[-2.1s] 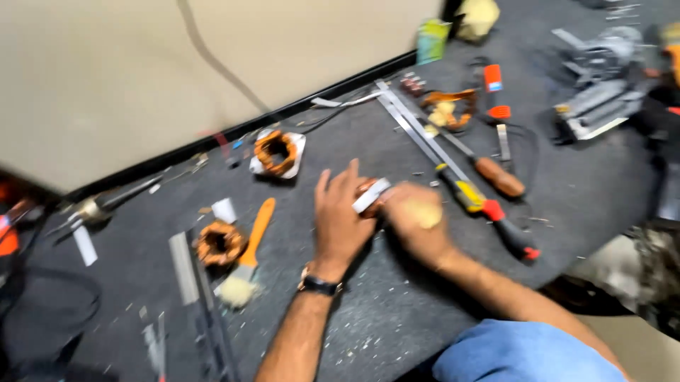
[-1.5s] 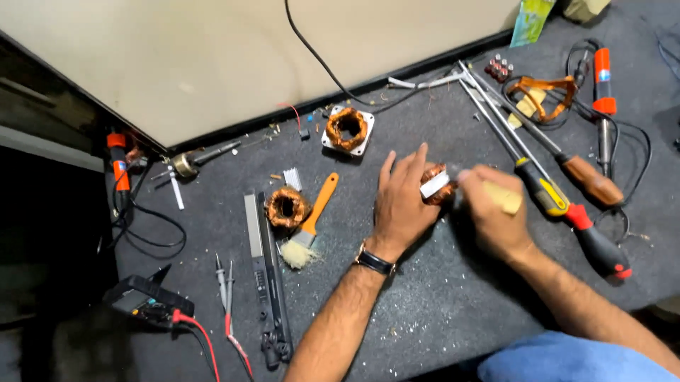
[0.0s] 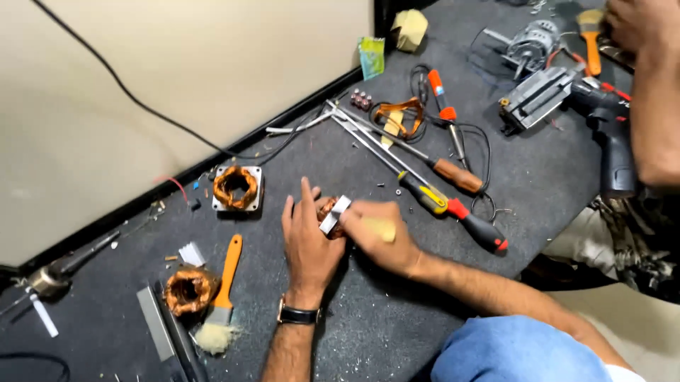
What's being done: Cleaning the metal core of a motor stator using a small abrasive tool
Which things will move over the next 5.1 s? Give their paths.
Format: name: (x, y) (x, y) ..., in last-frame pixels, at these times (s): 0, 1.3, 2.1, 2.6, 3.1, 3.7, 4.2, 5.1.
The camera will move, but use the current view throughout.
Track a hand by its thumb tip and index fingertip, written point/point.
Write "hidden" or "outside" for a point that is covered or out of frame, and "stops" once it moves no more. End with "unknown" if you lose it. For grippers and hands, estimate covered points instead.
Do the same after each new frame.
copper-wound motor stator with steel core: (334, 215) (334, 213) (333, 215) (332, 225) (341, 222) (334, 231) stops
scraper blade with yellow taped handle: (367, 224) (361, 233) (404, 192) (380, 198) (407, 191) (374, 220) (363, 237) (361, 248)
left hand: (347, 221)/(305, 181) (344, 223)/(299, 179) (350, 226)/(315, 181) (339, 225)/(328, 229) (344, 239)/(337, 234) (356, 256)/(331, 203) (344, 259)/(332, 209) (343, 258)/(333, 208)
right hand: (340, 213)/(353, 236) (335, 226)/(349, 249) (377, 178)/(380, 203) (358, 191)/(368, 212) (385, 179)/(376, 185) (351, 221)/(364, 234) (339, 232)/(355, 252) (334, 240)/(351, 261)

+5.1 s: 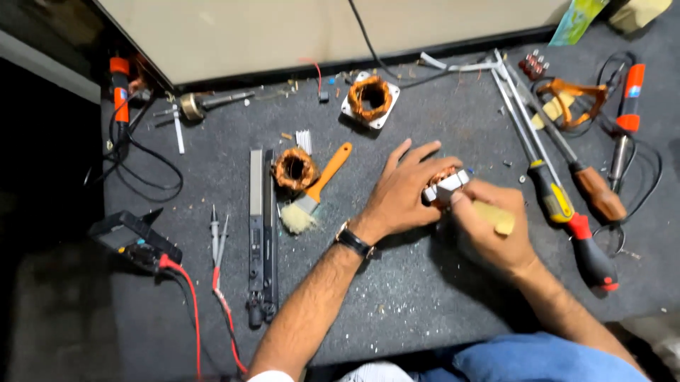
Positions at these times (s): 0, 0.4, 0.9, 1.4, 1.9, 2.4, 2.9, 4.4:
scraper blade with yellow taped handle: (478, 210) (484, 207) (492, 201) (492, 204) (485, 206) (491, 197) (478, 211) (478, 208)
right hand: (452, 189)/(460, 217) (460, 192)/(471, 218) (468, 189)/(475, 213) (472, 190)/(480, 214) (461, 194)/(473, 217) (471, 183)/(479, 206) (450, 191)/(458, 215) (454, 194)/(458, 215)

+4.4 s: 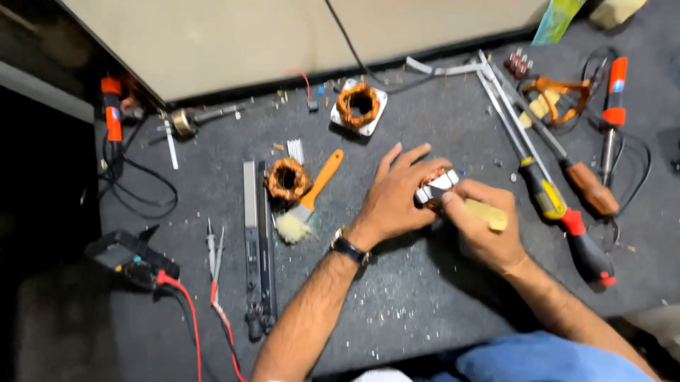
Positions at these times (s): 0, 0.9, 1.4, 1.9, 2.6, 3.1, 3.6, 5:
scraper blade with yellow taped handle: (471, 208) (486, 193) (469, 213) (487, 195) (499, 196) (503, 183) (525, 186) (489, 196)
left hand: (434, 214)/(449, 165) (435, 216)/(448, 165) (435, 214)/(448, 165) (436, 217)/(448, 165) (435, 219)/(450, 167) (434, 167)/(455, 168) (462, 202)/(458, 155) (440, 214)/(434, 191)
right hand: (446, 196)/(451, 216) (466, 177)/(471, 200) (443, 198)/(450, 220) (462, 178)/(464, 199) (475, 185)/(481, 209) (483, 170)/(482, 189) (499, 170)/(501, 192) (465, 180)/(472, 206)

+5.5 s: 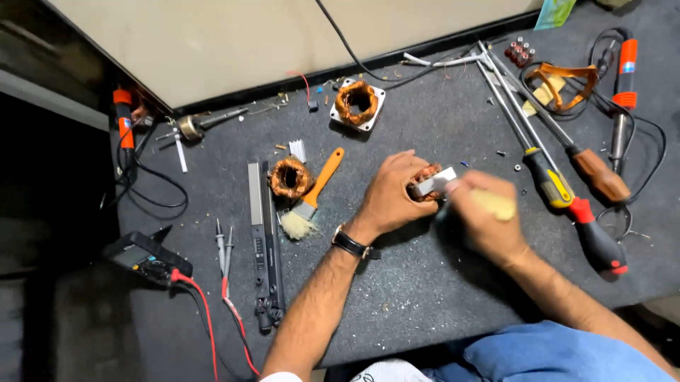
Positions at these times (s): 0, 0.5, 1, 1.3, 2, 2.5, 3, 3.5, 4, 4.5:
copper-wound motor stator with steel core: (429, 184) (429, 185) (430, 184) (430, 180) (430, 179) (431, 179) (427, 180) (422, 178) (422, 176) (441, 173)
scraper blade with yellow taped handle: (478, 198) (477, 195) (483, 186) (471, 198) (494, 170) (494, 161) (502, 165) (492, 169) (497, 156) (470, 163)
left hand: (442, 205)/(430, 181) (440, 208)/(430, 184) (441, 206)/(430, 185) (435, 203)/(426, 184) (440, 204)/(432, 183) (439, 202)/(428, 185) (432, 195)/(437, 170) (429, 192)/(432, 174) (438, 194)/(430, 167) (448, 197)/(447, 172)
right hand: (449, 183)/(457, 206) (451, 181)/(454, 201) (458, 173)/(467, 197) (444, 182)/(453, 205) (468, 161)/(477, 180) (482, 162)/(476, 145) (497, 156)/(487, 129) (493, 156)/(483, 154) (506, 156)/(504, 134) (474, 177)/(469, 161)

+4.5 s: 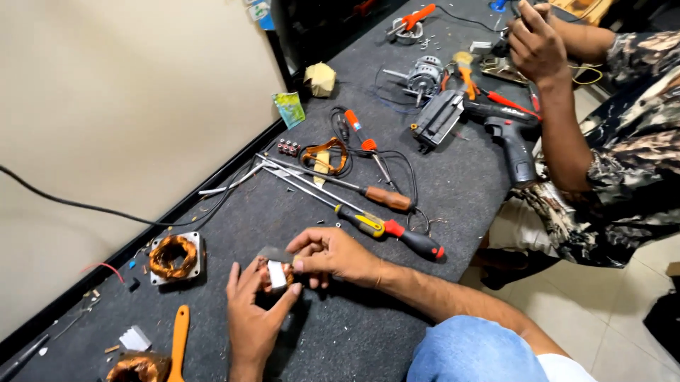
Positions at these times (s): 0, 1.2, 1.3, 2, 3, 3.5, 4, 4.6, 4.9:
scraper blade with yellow taped handle: (287, 257) (287, 270) (286, 274) (276, 276) (285, 268) (278, 280) (279, 277) (275, 283) (274, 282)
left hand: (295, 289)/(282, 270) (289, 296)/(277, 287) stops
right hand: (294, 267)/(288, 254) (284, 262)/(294, 276) (282, 265)/(291, 280) (281, 276)/(292, 289) (284, 260)/(292, 273) (282, 281)/(294, 291) (285, 278)/(291, 288) (279, 284)/(290, 296) (281, 272)/(291, 284)

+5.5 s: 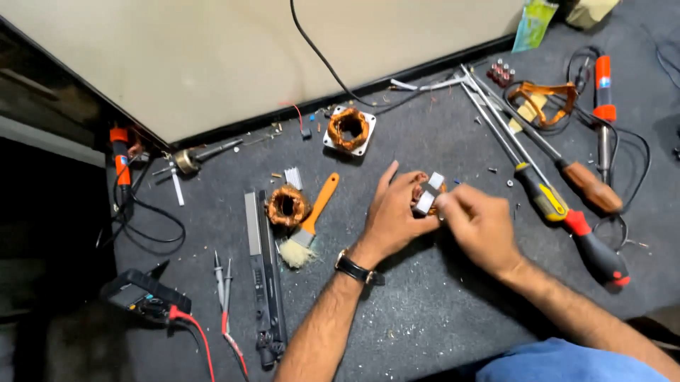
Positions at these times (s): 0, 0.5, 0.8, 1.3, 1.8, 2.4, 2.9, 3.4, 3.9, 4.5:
right hand: (443, 195)/(446, 211) (445, 195)/(448, 210) (450, 190)/(451, 206) (443, 198)/(446, 215) (440, 198)/(441, 214) (438, 207)/(439, 223) (440, 202)/(441, 220) (452, 185)/(452, 200) (445, 188)/(448, 205) (451, 190)/(456, 207)

